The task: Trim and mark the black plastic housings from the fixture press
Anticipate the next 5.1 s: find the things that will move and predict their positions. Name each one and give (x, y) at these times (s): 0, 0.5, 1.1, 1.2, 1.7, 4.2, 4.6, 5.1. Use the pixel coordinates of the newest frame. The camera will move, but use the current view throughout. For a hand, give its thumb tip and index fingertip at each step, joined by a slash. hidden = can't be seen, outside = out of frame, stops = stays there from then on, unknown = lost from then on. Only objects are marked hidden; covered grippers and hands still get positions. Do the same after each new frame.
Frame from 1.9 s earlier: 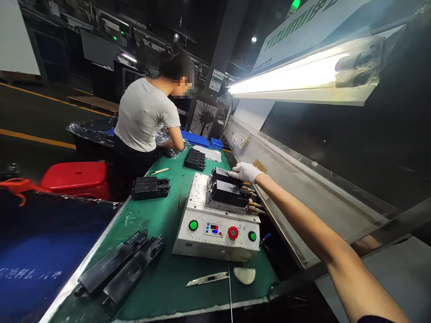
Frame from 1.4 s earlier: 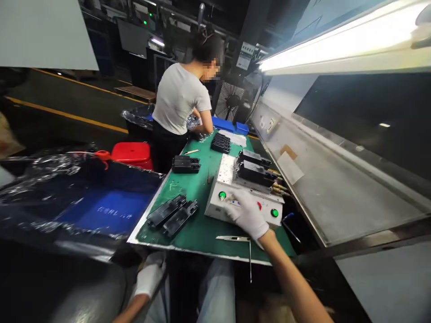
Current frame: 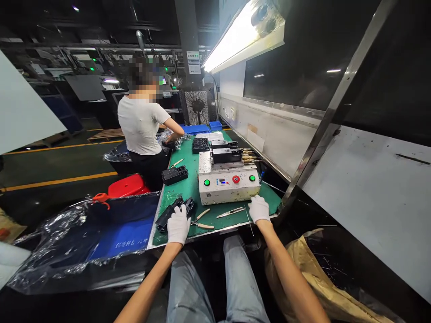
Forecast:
white half-round block: (259, 193) (261, 178) (211, 146) (215, 147) (224, 147) (212, 147) (209, 148) (248, 148)
right hand: (248, 205)/(249, 202) (263, 178)/(259, 175) (214, 149)/(216, 149) (218, 149)/(219, 148) (223, 147)/(224, 148) (214, 147)/(214, 147) (213, 150)/(212, 149) (246, 145)/(246, 148)

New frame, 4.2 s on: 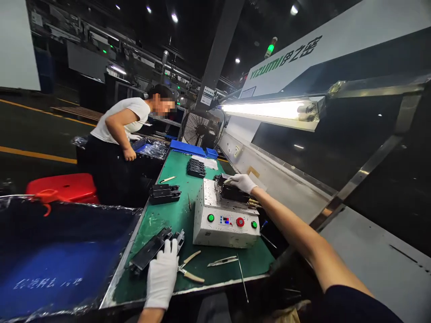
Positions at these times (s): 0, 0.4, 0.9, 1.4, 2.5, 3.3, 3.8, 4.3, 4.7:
white half-round block: (226, 182) (222, 182) (256, 194) (258, 183) (241, 179) (221, 175) (233, 177) (244, 178) (254, 180)
right hand: (229, 184)/(228, 183) (226, 185)/(224, 183) (255, 190)/(253, 193) (255, 181)/(251, 181) (237, 179)/(236, 179) (223, 176)/(221, 175) (203, 180)/(204, 177) (213, 174)/(213, 172) (250, 181)/(250, 182)

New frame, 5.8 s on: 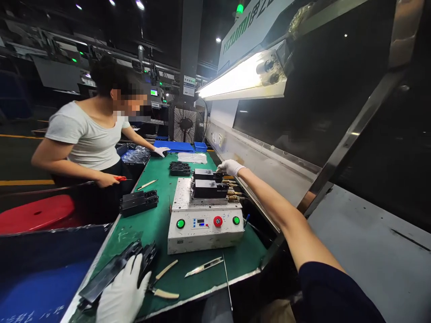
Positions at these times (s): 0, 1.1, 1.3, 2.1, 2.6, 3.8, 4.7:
black plastic housing: (146, 258) (146, 258) (146, 258) (146, 258) (133, 275) outside outside
white half-round block: (220, 170) (229, 167) (220, 168) (176, 172) (244, 260) stops
metal utility knife: (204, 266) (204, 266) (204, 266) (204, 266) (204, 266) outside outside
left hand: (145, 272)/(140, 256) (143, 271)/(140, 256) (142, 272)/(141, 257) (142, 276)/(141, 255) (135, 288)/(131, 276) outside outside
right hand: (221, 173)/(221, 172) (227, 166)/(226, 165) unknown

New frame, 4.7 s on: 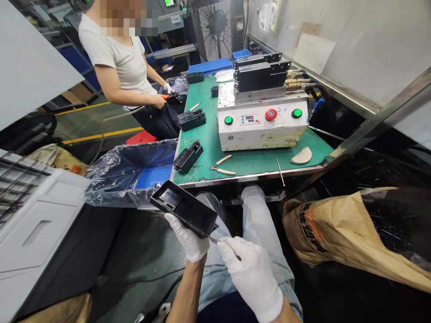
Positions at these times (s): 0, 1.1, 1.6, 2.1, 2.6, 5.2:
black plastic housing: (185, 209) (213, 220) (236, 254) (231, 242) (228, 241) (232, 232)
metal utility knife: (217, 241) (241, 241) (253, 213) (237, 220) (234, 220) (233, 227)
left hand: (166, 213)/(171, 199) (200, 206)/(220, 206) (227, 230)/(242, 244) (223, 227)/(226, 215) (220, 230)/(224, 218) (220, 207)/(230, 206)
right hand: (222, 243)/(217, 248) (242, 240)/(247, 245) (258, 211)/(267, 223) (242, 225)/(235, 232) (240, 224)/(231, 229) (235, 226)/(236, 231)

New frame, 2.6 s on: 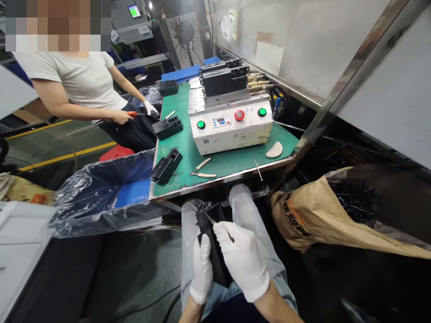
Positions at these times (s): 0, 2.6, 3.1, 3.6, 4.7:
black plastic housing: (211, 244) (213, 234) (206, 216) (199, 200) (182, 168)
metal utility knife: (213, 222) (213, 229) (217, 238) (205, 239) (208, 226)
left hand: (202, 234)/(207, 221) (199, 211)/(211, 209) unknown
right hand: (217, 224)/(211, 231) (215, 228)/(218, 233) (218, 237)/(228, 253) (215, 235)/(208, 254) (210, 226)/(205, 231)

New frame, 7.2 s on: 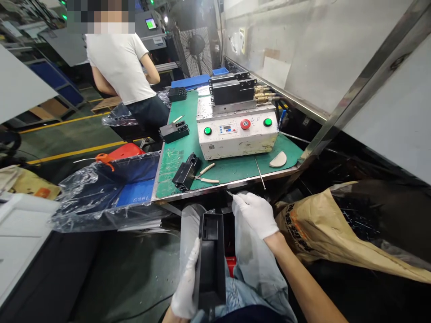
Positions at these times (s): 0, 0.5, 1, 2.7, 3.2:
black plastic housing: (211, 260) (203, 247) (202, 246) hidden hidden
metal utility knife: (232, 195) (202, 221) (201, 219) (215, 203) (213, 212)
left hand: (200, 239)/(215, 243) (190, 236)/(195, 225) (192, 236)/(193, 223) unknown
right hand: (234, 197)/(234, 203) (207, 222)/(202, 235) (206, 222)/(203, 235) (216, 201)/(229, 214) (215, 211)/(228, 224)

